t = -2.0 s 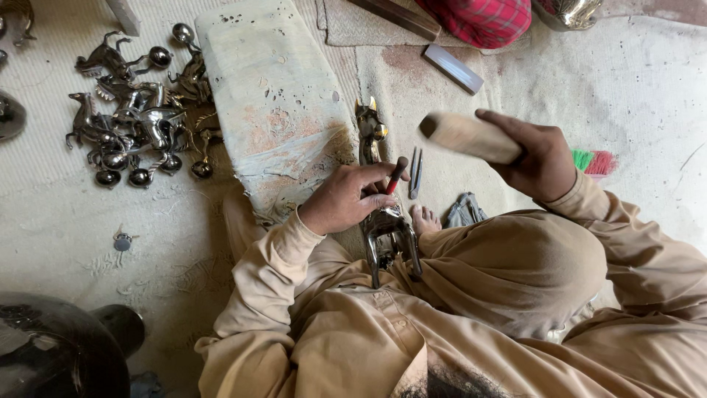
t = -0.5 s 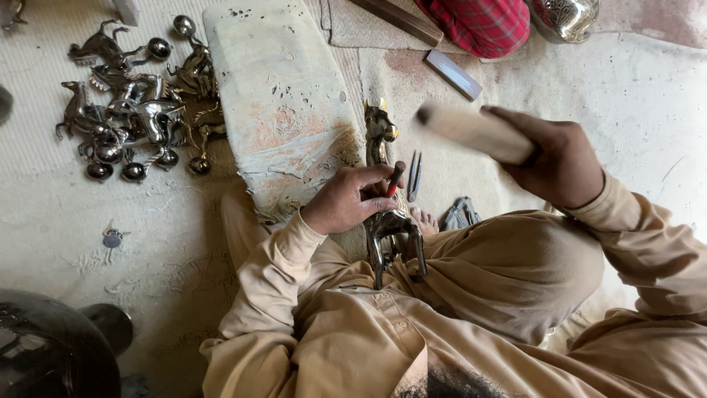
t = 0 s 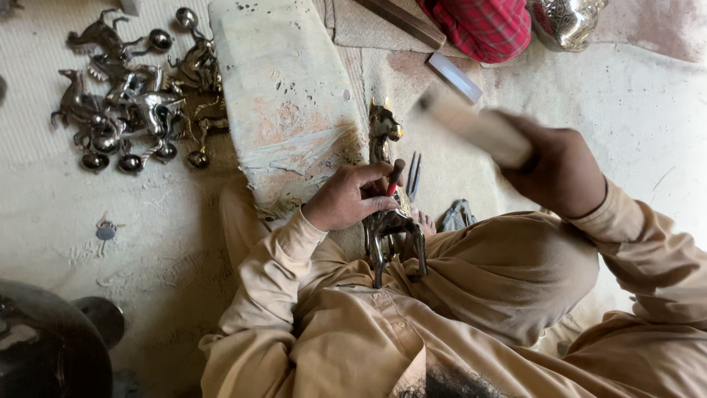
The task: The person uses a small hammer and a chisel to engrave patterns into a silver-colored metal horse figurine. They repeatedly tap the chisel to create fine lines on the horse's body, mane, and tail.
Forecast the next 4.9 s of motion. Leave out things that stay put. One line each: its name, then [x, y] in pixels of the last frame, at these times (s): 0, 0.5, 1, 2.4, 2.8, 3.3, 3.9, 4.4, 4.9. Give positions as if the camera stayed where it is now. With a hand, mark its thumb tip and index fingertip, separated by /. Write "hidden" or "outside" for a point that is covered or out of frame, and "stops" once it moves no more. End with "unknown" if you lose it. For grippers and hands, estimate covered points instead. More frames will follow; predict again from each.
wooden mallet stick: [503, 142] [509, 155] [517, 142] [503, 132] [497, 130] [505, 134] [507, 135] [510, 128] [514, 131]
small chisel with red band: [394, 181] [393, 185] [388, 180] [379, 176] [386, 176] [387, 174] [386, 173] [386, 174] [381, 176]
left hand: [398, 205]/[406, 173] [397, 205]/[400, 181] [396, 203]/[397, 181] [393, 198]/[389, 173] [397, 201]/[401, 170] [396, 199]/[396, 174] [396, 198]/[399, 169] [395, 198]/[398, 171] [393, 198]/[392, 175]
right hand: [495, 162]/[479, 119] [503, 153]/[479, 116] [502, 139]/[467, 104] [500, 157]/[484, 98] [504, 146]/[483, 94] [503, 135]/[469, 109] [510, 135]/[472, 118] [508, 129]/[472, 110] [507, 126]/[469, 109]

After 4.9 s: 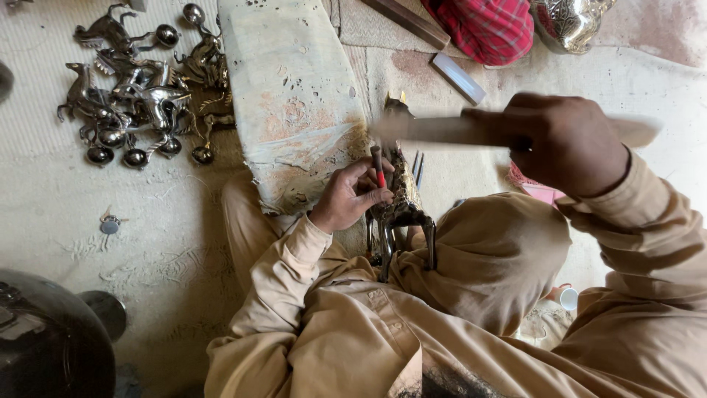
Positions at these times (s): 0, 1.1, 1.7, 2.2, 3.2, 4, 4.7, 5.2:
wooden mallet stick: [513, 129] [532, 155] [538, 156] [537, 149] [531, 148] [520, 143] [507, 126] [433, 82]
small chisel with red band: [380, 174] [417, 166] [414, 169] [408, 168] [402, 169] [396, 171] [382, 158] [367, 214]
large engraved metal horse figurine: [400, 202] [400, 202] [400, 202] [400, 202] [400, 202] [400, 202] [400, 202] [408, 182]
left hand: [391, 196]/[391, 172] [419, 190]/[424, 157] [418, 191]/[428, 162] [413, 191]/[419, 165] [408, 193]/[414, 169] [404, 197]/[411, 174] [389, 179]/[392, 163] [377, 206]/[380, 204]
right hand: [506, 124]/[469, 107] [534, 167]/[522, 129] [537, 161]/[523, 129] [537, 162]/[519, 130] [533, 150]/[510, 124] [524, 147]/[496, 123] [497, 132]/[478, 98] [423, 109]/[427, 92]

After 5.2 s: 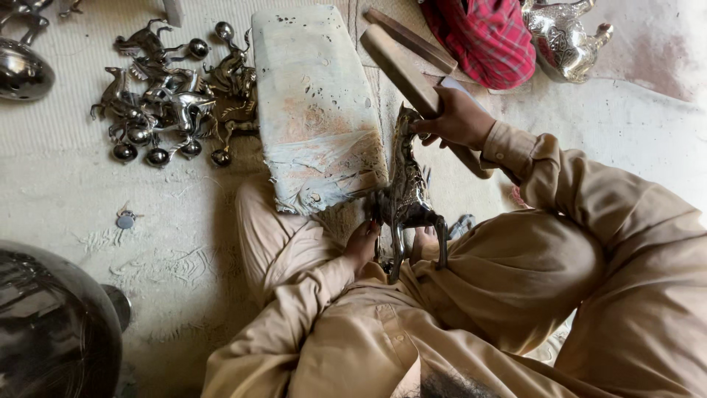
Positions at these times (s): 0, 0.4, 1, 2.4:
wooden mallet stick: [425, 102] [464, 98] hidden [396, 142]
small chisel with red band: [369, 229] [371, 223] [328, 116] [135, 45]
large engraved metal horse figurine: [407, 193] [428, 196] [467, 131] [265, 75]
left hand: [379, 220]/[382, 219] [385, 214]/[388, 214] [328, 129]/[334, 137] [146, 52]/[159, 49]
right hand: [417, 125]/[421, 111] [450, 126]/[453, 105] [614, 113]/[620, 99] [379, 146]/[383, 152]

